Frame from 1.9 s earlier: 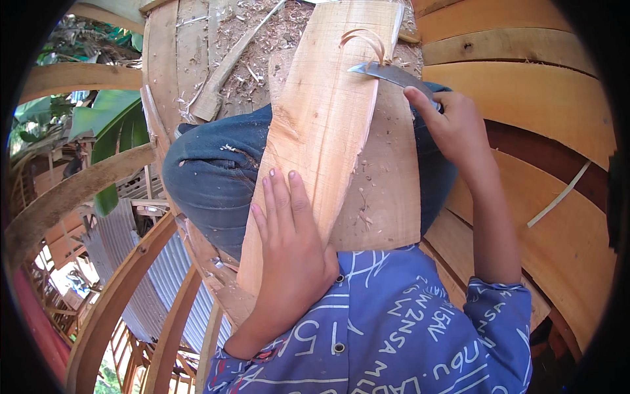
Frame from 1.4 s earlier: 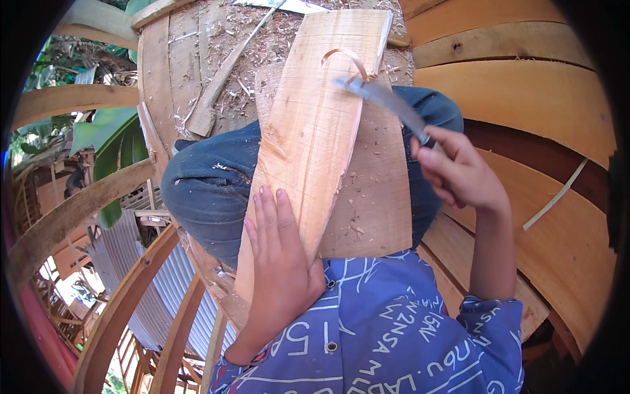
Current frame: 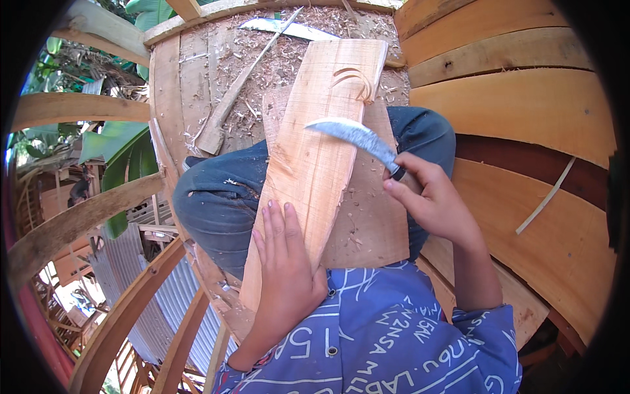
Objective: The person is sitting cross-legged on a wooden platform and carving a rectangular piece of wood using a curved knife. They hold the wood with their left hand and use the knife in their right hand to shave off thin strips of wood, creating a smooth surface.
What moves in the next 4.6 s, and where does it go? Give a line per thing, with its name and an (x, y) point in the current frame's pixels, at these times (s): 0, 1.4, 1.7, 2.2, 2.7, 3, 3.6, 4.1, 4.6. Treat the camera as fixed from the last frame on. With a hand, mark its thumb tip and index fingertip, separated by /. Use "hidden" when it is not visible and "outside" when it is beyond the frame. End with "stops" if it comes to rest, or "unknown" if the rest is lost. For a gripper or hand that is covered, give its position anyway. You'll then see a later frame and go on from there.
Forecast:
wooden plank with notched edge: (311, 158) (312, 156) (312, 157) (314, 155) (307, 159) (301, 145) (295, 142) (279, 134) (282, 136)
curved knife with wooden handle: (369, 143) (390, 124) (390, 124) (399, 111) (362, 158) (344, 178) (341, 161) (325, 142) (317, 124)
left hand: (308, 266)/(284, 205) (313, 263)/(287, 205) (313, 263)/(287, 205) (308, 265)/(283, 204) (305, 268)/(278, 204) (290, 273)/(268, 203) (296, 269)/(270, 203) (290, 267)/(262, 204) unknown
right hand: (388, 176)/(388, 167) (403, 170)/(399, 167) (405, 172)/(401, 171) (406, 160)/(411, 145) (381, 189)/(383, 183) (358, 194)/(377, 201) (341, 173)/(382, 174) (319, 157)/(366, 149) (311, 137)/(358, 128)

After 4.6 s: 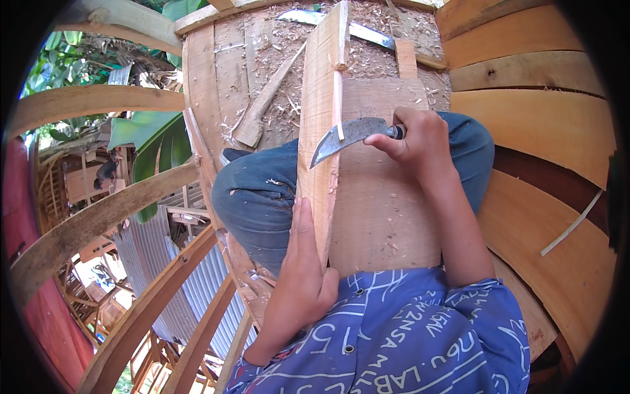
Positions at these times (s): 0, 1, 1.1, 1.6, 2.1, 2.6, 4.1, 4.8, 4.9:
wooden plank with notched edge: (330, 137) (335, 140) (334, 144) (340, 152) (341, 166) (344, 166) (343, 159) stops
curved knife with wooden handle: (365, 127) (393, 108) (390, 109) (396, 143) (393, 167) (389, 163) (511, 97) (361, 206) (362, 206)
right hand: (360, 141)/(405, 134) (429, 161)/(417, 160) (430, 163)/(416, 162) (417, 206)/(410, 193) (405, 224)/(402, 207) (400, 220)/(402, 200) (471, 173)/(467, 166) (386, 236)/(391, 223) (386, 234)/(391, 221)

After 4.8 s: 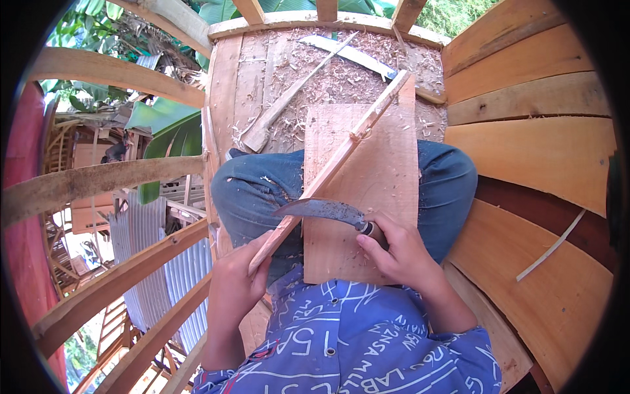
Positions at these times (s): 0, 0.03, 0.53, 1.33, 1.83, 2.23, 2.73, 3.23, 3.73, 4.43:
wooden plank with notched edge: (331, 169) (330, 170) (333, 168) (311, 157) (312, 162) (304, 164) (304, 158) (300, 155) (312, 159) (343, 178)
curved knife with wooden handle: (339, 211) (339, 211) (334, 205) (335, 167) (352, 127) (342, 141) (310, 202) (339, 163) (340, 200) (383, 220)
left hand: (267, 260)/(269, 237) (267, 260)/(270, 236) (271, 263)/(274, 236) (274, 265)/(272, 238) (278, 268)/(269, 247) (267, 262)/(263, 242) (269, 262)/(260, 242) (270, 262)/(260, 242) (280, 265)/(280, 238) (323, 278)/(308, 235)
right hand: (358, 240)/(365, 231) (357, 238)/(365, 229) (346, 219)/(376, 220) (335, 177)/(382, 179) (357, 141)/(399, 160) (359, 186)/(366, 187) (338, 232)/(343, 230) (359, 205)/(368, 205) (361, 225)/(368, 216) (386, 232)/(410, 231)

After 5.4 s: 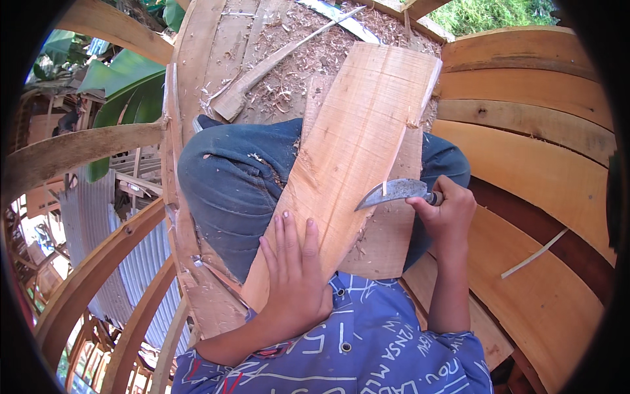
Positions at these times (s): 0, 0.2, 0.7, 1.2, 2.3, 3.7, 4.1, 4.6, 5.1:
wooden plank with notched edge: (350, 158) (349, 156) (345, 159) (344, 161) (344, 158) (356, 178) (351, 177) (346, 176) (341, 176)
curved knife with wooden handle: (403, 188) (408, 178) (425, 136) (416, 153) (401, 186) (395, 230) (399, 218) (405, 200) (410, 183)
right hand: (398, 198)/(441, 200) (400, 187)/(443, 191) (418, 144)/(451, 162) (423, 202)/(420, 201) (414, 238)/(412, 225) (395, 243)/(425, 252) (398, 229)/(436, 237) (402, 212)/(443, 223) (406, 196)/(449, 211)

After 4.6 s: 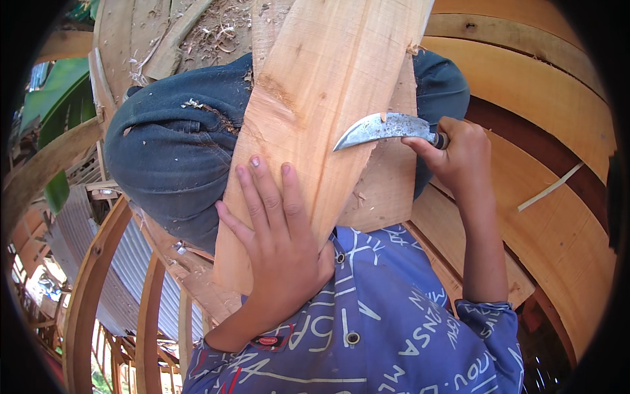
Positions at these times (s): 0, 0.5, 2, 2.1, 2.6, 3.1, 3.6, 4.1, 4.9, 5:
wooden plank with notched edge: (320, 106) (313, 107) (311, 91) (305, 94) (300, 77) (225, 87) (201, 87) (301, 79) (335, 111) (329, 107)
curved knife with wooden handle: (399, 125) (402, 104) (477, 62) (446, 67) (437, 71) (349, 103) (301, 107) (307, 106) (339, 84) (342, 79)
right hand: (399, 141)/(448, 148) (400, 120)/(453, 135) (469, 104)/(453, 114) (455, 125)/(441, 136) (431, 136)/(418, 131) (372, 142)/(373, 138) (333, 135)/(347, 138) (335, 132)/(354, 138) (343, 100)/(377, 101) (343, 95)/(379, 96)

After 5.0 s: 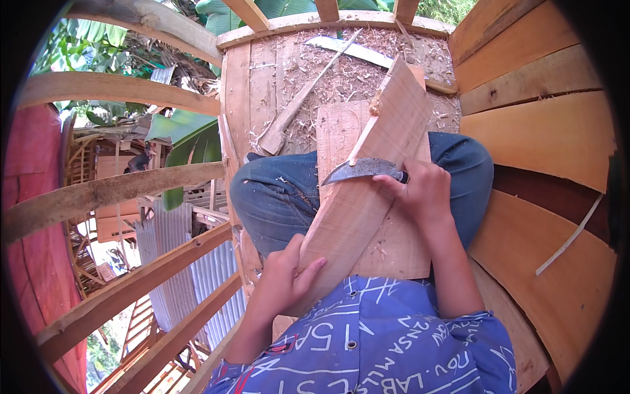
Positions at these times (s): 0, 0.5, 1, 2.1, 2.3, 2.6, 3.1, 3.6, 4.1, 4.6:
wooden plank with notched edge: (364, 187) (365, 185) (365, 184) (366, 184) (365, 184) (365, 181) (367, 182) (373, 178) (378, 184) (375, 177)
curved knife with wooden handle: (376, 167) (402, 128) (403, 146) (404, 139) (402, 145) (360, 200) (417, 135) (375, 181) (414, 139) (414, 144)
left hand: (323, 262)/(310, 248) (324, 259)/(307, 251) (324, 258)/(308, 248) (324, 258)/(309, 251) (324, 258)/(308, 251) (325, 257)/(309, 248) (325, 258)/(311, 249) (328, 268)/(312, 262) (335, 273)/(317, 270) (330, 269)/(312, 263)
right hand: (373, 179)/(409, 179) (402, 139)/(432, 155) (418, 191)/(409, 191) (409, 187)/(404, 183) (404, 194)/(400, 192) (387, 221)/(384, 214) (427, 183)/(423, 182) (387, 203)/(404, 209) (410, 156)/(440, 173) (427, 172)/(436, 184)

